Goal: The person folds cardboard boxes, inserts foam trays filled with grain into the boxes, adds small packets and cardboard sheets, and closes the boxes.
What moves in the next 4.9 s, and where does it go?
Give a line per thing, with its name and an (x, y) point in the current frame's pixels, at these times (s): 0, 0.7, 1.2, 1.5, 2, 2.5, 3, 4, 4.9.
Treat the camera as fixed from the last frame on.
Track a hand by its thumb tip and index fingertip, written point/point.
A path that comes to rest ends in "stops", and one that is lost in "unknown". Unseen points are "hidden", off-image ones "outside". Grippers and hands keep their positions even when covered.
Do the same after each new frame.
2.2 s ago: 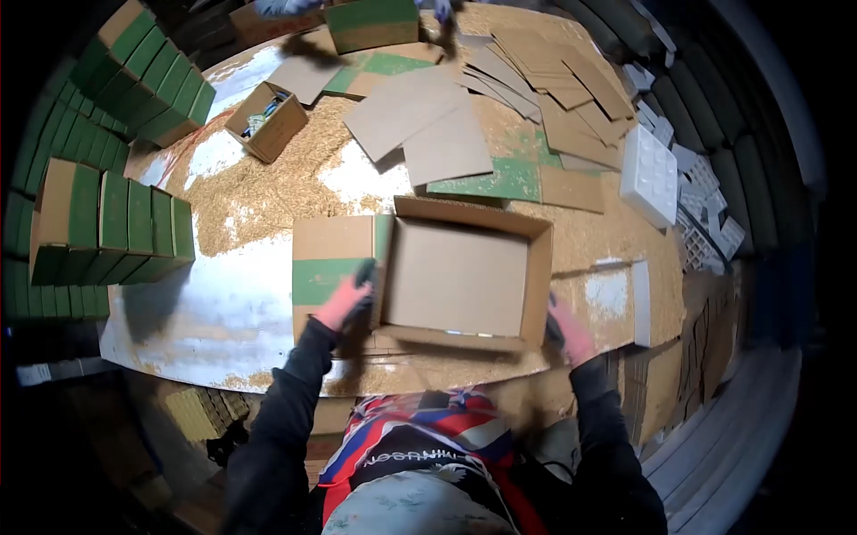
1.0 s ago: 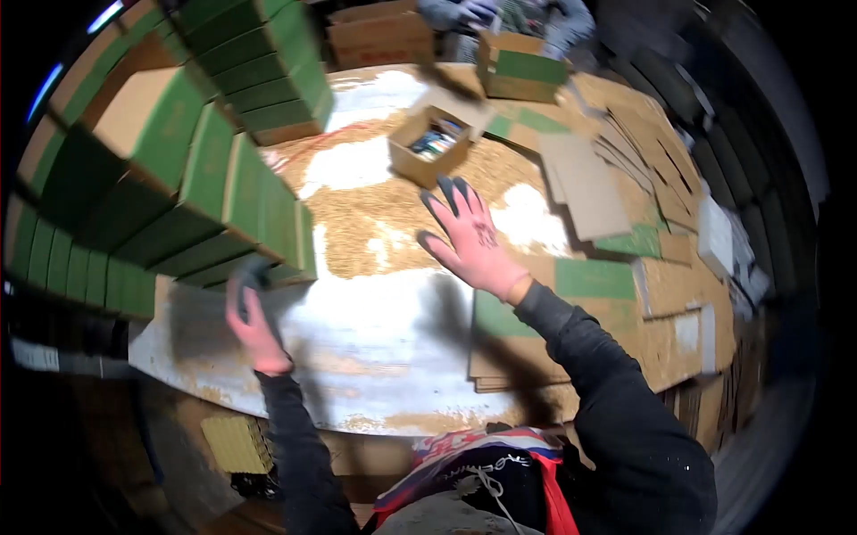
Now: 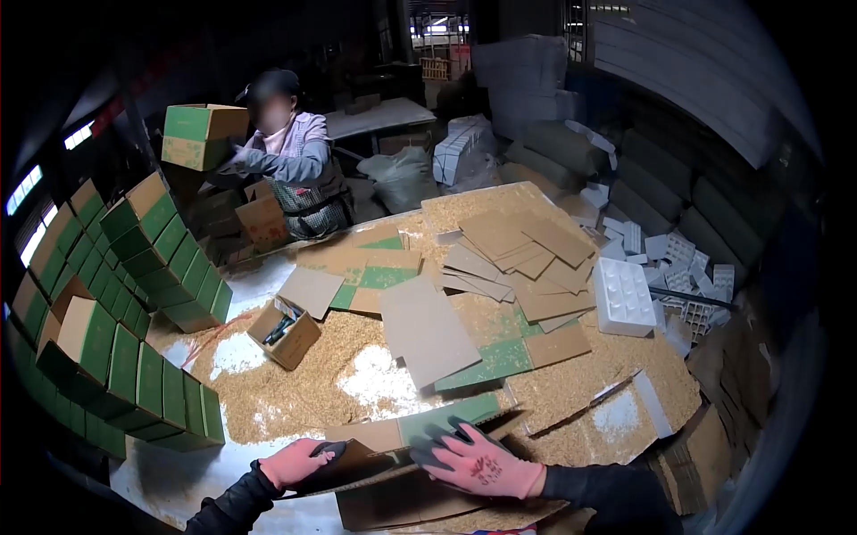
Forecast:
green and brown cardboard box: (395, 445) (417, 421) (411, 441) (396, 456) (398, 455) (451, 452) (451, 452) (451, 452) (433, 447)
foam tray filled with grain: (556, 397) (556, 397) (556, 397) (556, 397) (530, 371) (398, 403) (413, 450) (386, 424) hidden
plain cardboard sheet: (428, 330) (428, 330) (428, 330) (428, 330) (428, 330) (428, 330) (428, 330) (454, 280) (432, 450)
left hand: (331, 451)/(335, 444) (418, 402)/(433, 383) (349, 503)/(336, 477) (332, 452)/(325, 431) (336, 449)/(326, 424) (352, 425)/(354, 410) (367, 444)/(356, 422) (290, 332)/(287, 322) (394, 465)/(380, 453)
right hand: (446, 472)/(430, 457) (455, 441)/(485, 393) (468, 426)/(474, 417) (535, 416)/(550, 411) (561, 371)/(573, 376) (488, 417)/(476, 407) (467, 441)/(473, 420) (506, 323)/(509, 311) (475, 453)/(494, 424)

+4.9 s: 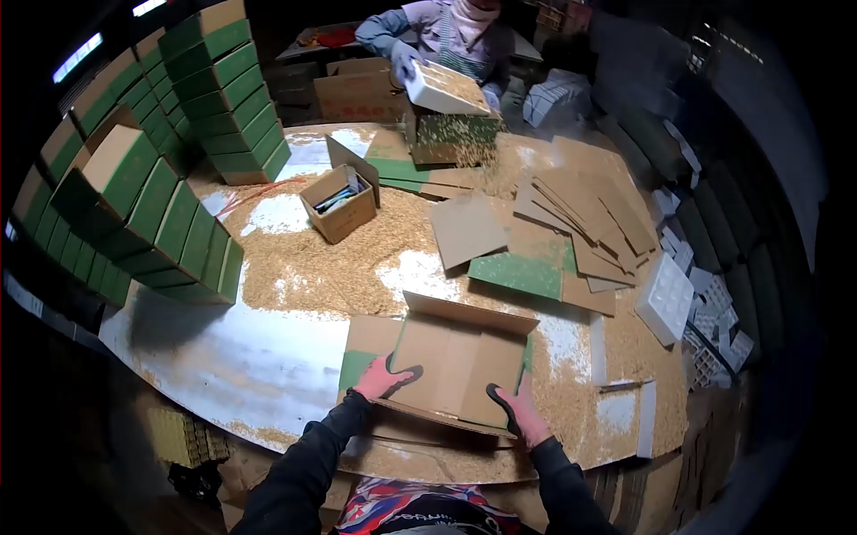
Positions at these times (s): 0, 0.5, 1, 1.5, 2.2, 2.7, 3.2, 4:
green and brown cardboard box: (458, 368) (136, 97) (79, 150) (79, 150) (79, 150) (79, 150) (79, 150) hidden
green and brown cardboard box: (372, 354) (372, 354) (372, 354) (409, 379) (424, 395) (444, 366) (458, 346) (468, 378)
left hand: (412, 374)/(400, 357) (61, 215)/(57, 217) (73, 228)/(69, 227) (358, 400)/(340, 392) (344, 397)/(350, 369) unknown
right hand: (495, 389)/(520, 367) (191, 130)/(181, 132) (140, 222)/(151, 200) (433, 400)/(451, 371) (500, 417)/(503, 401) unknown

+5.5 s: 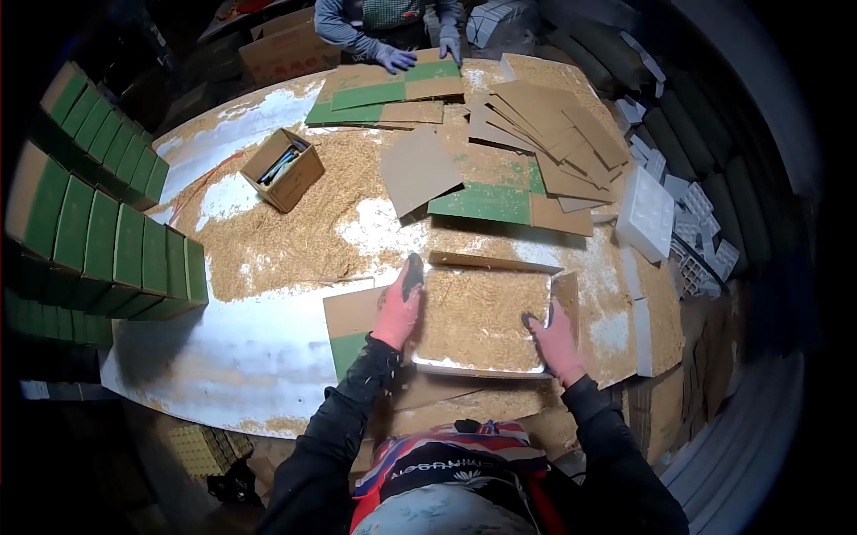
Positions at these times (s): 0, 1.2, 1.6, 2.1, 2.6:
plain cardboard sheet: (419, 171) (440, 127) (516, 141) (489, 314) (481, 319)
small brown box of packets: (283, 170) (362, 198) stops
left hand: (418, 286)/(408, 257) (352, 193)/(347, 195) (352, 193)/(334, 189) (394, 271)/(387, 250) (442, 333)/(410, 305)
right hand: (530, 321)/(541, 301) (484, 147)/(484, 151) (579, 190)/(569, 194) (561, 347)/(559, 343) (528, 324)/(534, 304)

